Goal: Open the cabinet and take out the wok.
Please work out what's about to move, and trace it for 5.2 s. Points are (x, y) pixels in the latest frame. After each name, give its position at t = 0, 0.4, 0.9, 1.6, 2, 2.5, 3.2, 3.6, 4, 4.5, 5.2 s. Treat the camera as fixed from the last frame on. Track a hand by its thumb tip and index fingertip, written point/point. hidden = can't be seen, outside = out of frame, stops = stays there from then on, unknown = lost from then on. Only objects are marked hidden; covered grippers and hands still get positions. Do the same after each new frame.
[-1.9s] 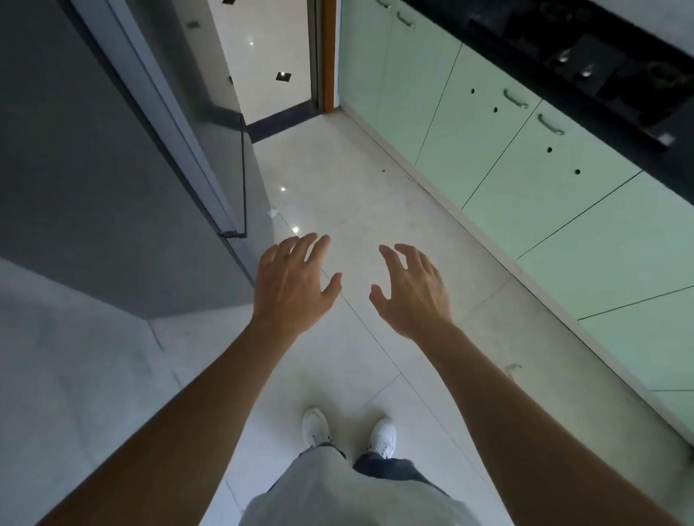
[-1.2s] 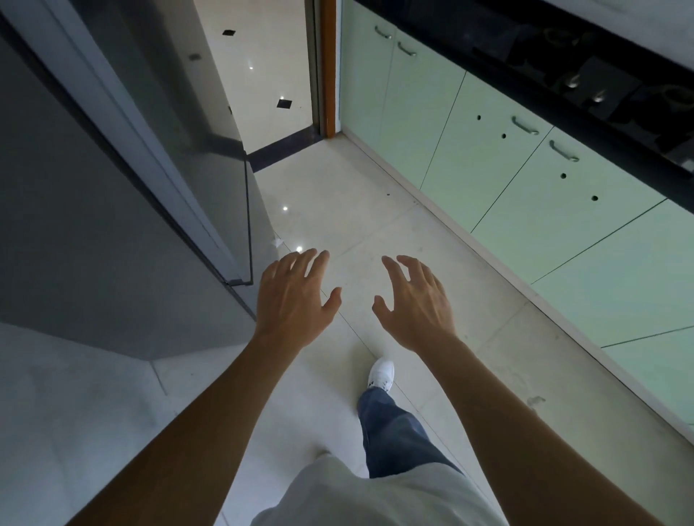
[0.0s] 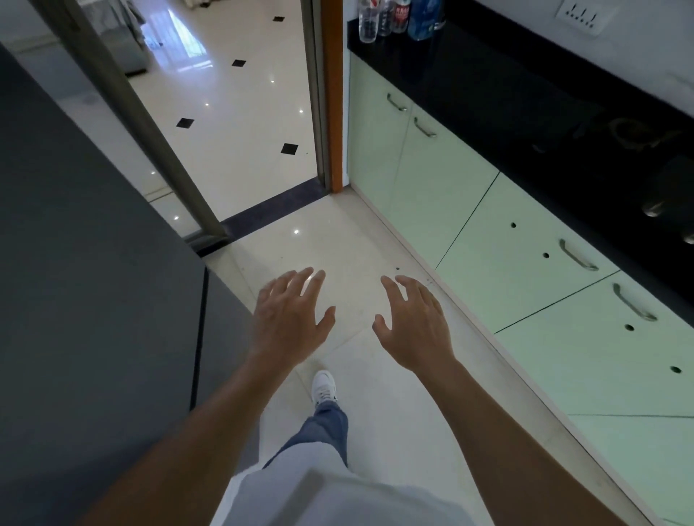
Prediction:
pale green cabinet door: (377, 136) (377, 136) (377, 136) (377, 136) (377, 136) (377, 136) (368, 142) (346, 137) (329, 137) (330, 140) (316, 138)
pale green cabinet door: (442, 187) (442, 187) (442, 187) (442, 187) (442, 187) (442, 187) (436, 190) (429, 212) (425, 222) (430, 227) (444, 260)
left hand: (332, 311)/(317, 276) (314, 204)/(304, 181) (323, 142)/(314, 125) (374, 70)/(371, 60) (385, 74)/(390, 67) (386, 102)/(401, 92) (357, 118)/(375, 104) (326, 117)/(339, 104) (304, 99)/(305, 81) (324, 123)/(336, 112) (335, 133)/(348, 124)
right hand: (376, 318)/(388, 282) (351, 221)/(363, 196) (352, 157)/(361, 140) (397, 85)/(406, 76) (408, 100)/(425, 96) (404, 114)/(423, 113) (389, 142)/(400, 136) (379, 174)/(390, 169) (381, 176)/(407, 176) (373, 171)/(396, 167) (395, 197)/(417, 197)

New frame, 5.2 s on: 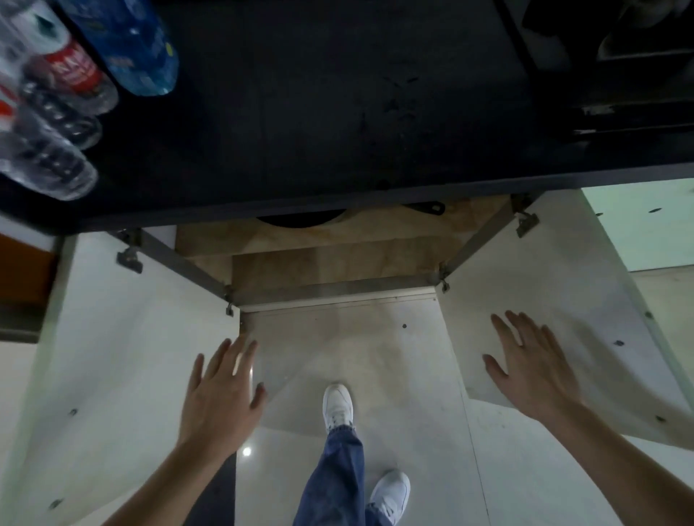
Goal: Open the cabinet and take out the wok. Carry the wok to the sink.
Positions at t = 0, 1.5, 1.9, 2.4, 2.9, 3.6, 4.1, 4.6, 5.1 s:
black wok with long handle: (303, 218) (343, 216) (352, 219) (349, 221) (358, 253) outside hidden hidden hidden
left hand: (266, 389)/(252, 343) (381, 258)/(376, 248) (383, 260)/(383, 259) (371, 260)/(375, 260) (382, 345)/(387, 340) outside outside outside outside
right hand: (488, 362)/(501, 322) (389, 267)/(399, 259) (372, 300)/(377, 299) (359, 271)/(359, 295) (365, 361)/(367, 393) outside outside outside outside

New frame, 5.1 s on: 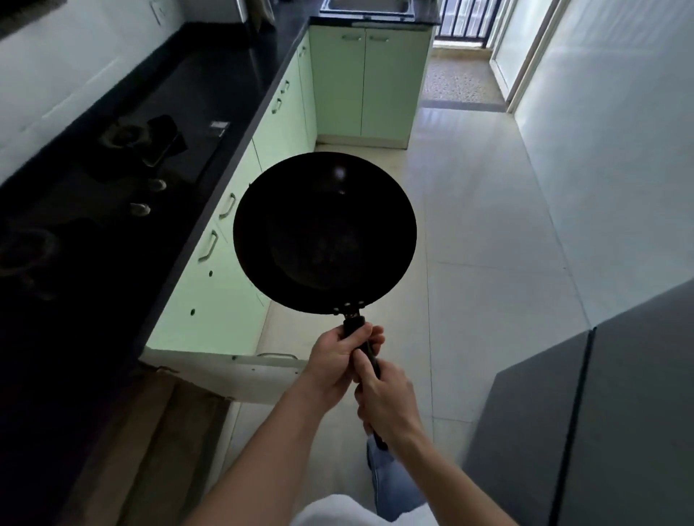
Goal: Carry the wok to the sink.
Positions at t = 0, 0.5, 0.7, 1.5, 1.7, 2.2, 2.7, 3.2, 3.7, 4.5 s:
black wok with long handle: (325, 232) (389, 149) (395, 128) (351, 58) (348, 52) (362, 16) (365, 2) outside outside outside
left hand: (370, 330)/(379, 332) (426, 222)/(429, 227) (428, 199)/(432, 204) (376, 107)/(379, 117) (372, 99)/(375, 107) (382, 55)/(386, 58) (385, 38)/(388, 39) (371, 13)/(374, 16) (368, 4)/(370, 10) outside
right hand: (357, 354)/(355, 385) (417, 237)/(415, 259) (421, 209)/(421, 227) (368, 112)/(367, 125) (364, 102)/(364, 110) (377, 61)/(378, 73) (381, 37)/(382, 52) (365, 11)/(365, 20) (363, 1)/(362, 6) outside

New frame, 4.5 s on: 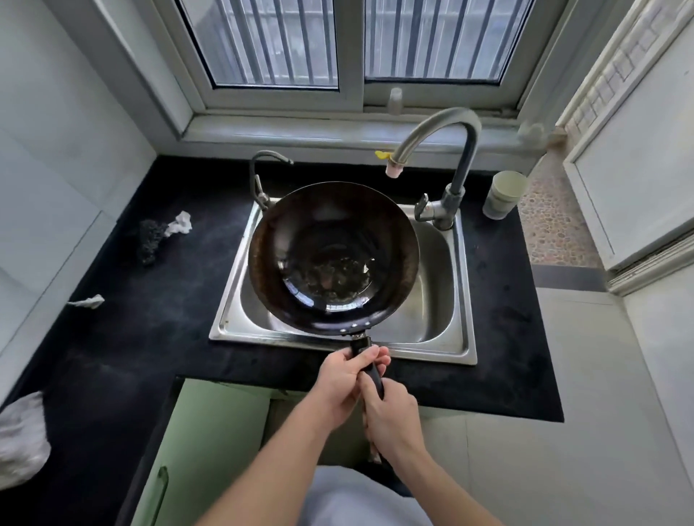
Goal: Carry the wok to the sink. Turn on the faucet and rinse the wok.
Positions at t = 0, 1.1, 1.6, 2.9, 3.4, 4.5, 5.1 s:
left hand: (377, 353)/(385, 355) (337, 348)/(349, 363) (345, 352)/(348, 360) (344, 344)/(353, 353) (344, 344)/(353, 354) (346, 350)/(351, 359) (347, 352)/(358, 358)
right hand: (362, 375)/(362, 405) (330, 363)/(317, 374) (376, 328)/(380, 339) (414, 218)/(420, 191) (416, 219)/(418, 193) (317, 382)/(313, 387) (339, 367)/(326, 384)

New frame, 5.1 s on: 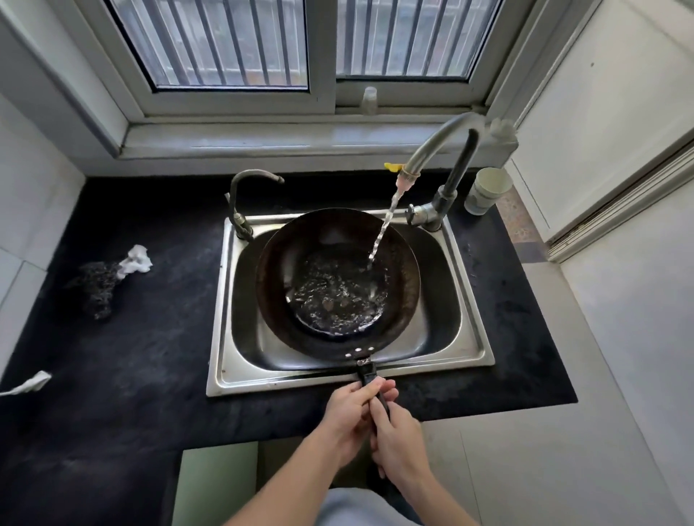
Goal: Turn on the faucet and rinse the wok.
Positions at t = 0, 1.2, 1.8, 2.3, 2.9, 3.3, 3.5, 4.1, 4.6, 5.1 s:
black wok with long handle: (337, 284) (341, 270) (352, 288) (332, 282) (330, 270) (354, 292) (367, 291) (359, 296) (343, 287) (345, 299)
left hand: (380, 384)/(391, 387) (396, 360)/(401, 365) (412, 375)/(412, 379) (396, 370)/(397, 375) (393, 359)/(395, 363) (415, 381)/(417, 384) (433, 376)/(433, 376) (426, 385)/(428, 385) (412, 367)/(416, 368) (412, 380)/(417, 384)
right hand: (374, 402)/(367, 425) (389, 381)/(388, 408) (399, 396)/(400, 419) (389, 391)/(390, 418) (390, 380)/(394, 406) (408, 398)/(410, 423) (427, 391)/(425, 396) (421, 397)/(422, 396) (406, 383)/(405, 401) (408, 397)/(407, 419)

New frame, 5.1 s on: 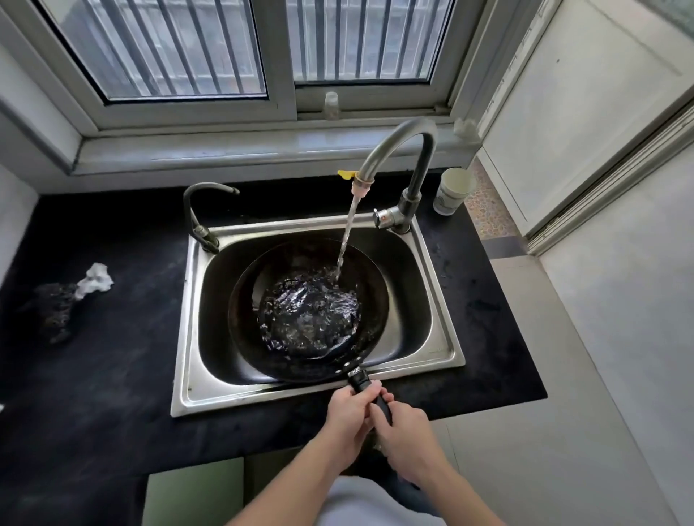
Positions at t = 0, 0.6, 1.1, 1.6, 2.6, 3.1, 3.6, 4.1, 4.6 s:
black wok with long handle: (308, 309) (296, 295) (292, 305) (277, 308) (255, 314) (255, 315) (262, 312) (272, 302) (325, 287)
left hand: (379, 388)/(384, 392) (360, 394)/(359, 388) (342, 406)/(341, 404) (336, 404)/(336, 403) (323, 409)/(320, 405) (319, 402)/(326, 398) (329, 398)/(333, 397) (346, 393)/(352, 389) (384, 364)/(383, 359)
right hand: (373, 406)/(373, 429) (346, 424)/(350, 422) (333, 424)/(339, 419) (326, 424)/(329, 421) (308, 437)/(308, 440) (309, 439)/(313, 454) (324, 424)/(335, 425) (342, 420)/(347, 420) (385, 395)/(388, 399)

